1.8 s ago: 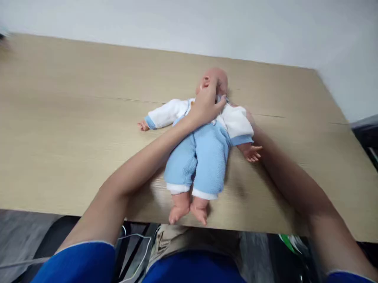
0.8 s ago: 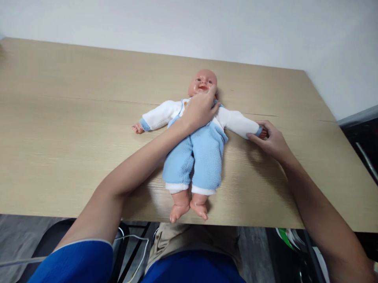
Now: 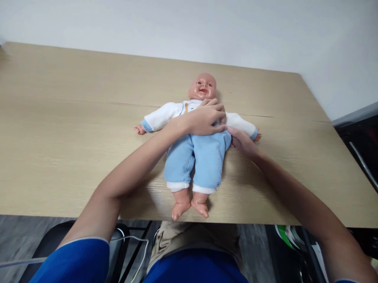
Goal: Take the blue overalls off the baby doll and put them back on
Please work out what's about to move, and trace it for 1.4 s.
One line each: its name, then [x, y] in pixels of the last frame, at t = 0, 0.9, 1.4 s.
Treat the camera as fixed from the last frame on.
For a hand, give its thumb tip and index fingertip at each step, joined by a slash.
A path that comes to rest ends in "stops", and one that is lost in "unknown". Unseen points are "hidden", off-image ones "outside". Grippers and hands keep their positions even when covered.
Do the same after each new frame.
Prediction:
left hand: [226, 127]/[221, 126] [221, 120]/[232, 112] [228, 131]/[234, 113]
right hand: [225, 124]/[226, 136] [236, 130]/[240, 127] [247, 130]/[255, 117]

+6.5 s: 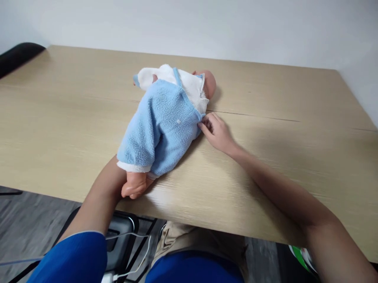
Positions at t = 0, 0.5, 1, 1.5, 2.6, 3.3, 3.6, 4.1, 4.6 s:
baby doll: [174, 108] [185, 111] [196, 114] [207, 116] [224, 134] stops
blue overalls: [162, 126] [175, 130] [187, 134] [201, 138] [219, 150] stops

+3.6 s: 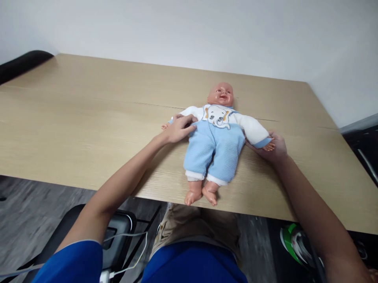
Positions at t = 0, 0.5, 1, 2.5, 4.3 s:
baby doll: [216, 132] [215, 130] [215, 131] [187, 267] [191, 252]
blue overalls: [214, 146] [212, 145] [212, 145] [218, 246] [218, 257]
left hand: [197, 126]/[194, 127] [195, 119]/[191, 119] unknown
right hand: [259, 132]/[254, 130] [260, 132]/[253, 131] [242, 132]/[238, 128] outside/[189, 265] [224, 258]/[227, 254]

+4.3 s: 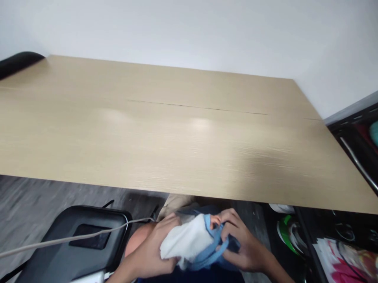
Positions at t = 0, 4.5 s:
baby doll: [186, 242] [191, 253]
blue overalls: [214, 248] [299, 231]
right hand: [219, 245]/[222, 241] [273, 217]/[281, 229]

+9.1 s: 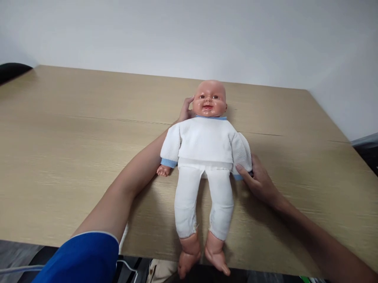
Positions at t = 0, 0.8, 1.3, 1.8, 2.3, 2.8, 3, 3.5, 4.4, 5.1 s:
baby doll: [206, 156] [206, 150] [206, 150] [206, 148] stops

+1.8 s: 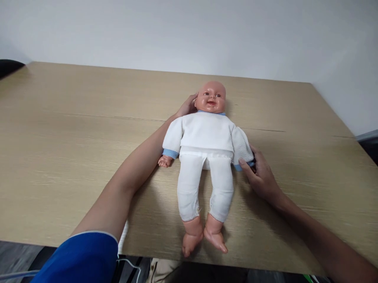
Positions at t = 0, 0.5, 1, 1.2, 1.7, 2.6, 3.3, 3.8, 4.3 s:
left hand: [198, 79]/[213, 89] [203, 88]/[213, 98] [202, 91]/[212, 100] [203, 96]/[213, 102] [205, 101]/[214, 101] [206, 99]/[215, 103] [206, 99]/[214, 101] [201, 101]/[196, 90] outside
right hand: [239, 160]/[242, 145] [238, 160]/[242, 146] [238, 161]/[242, 147] [237, 161]/[242, 146] [238, 162]/[242, 146] [238, 162]/[242, 146] [238, 161]/[242, 147] [238, 160]/[242, 145] [248, 158]/[252, 137]

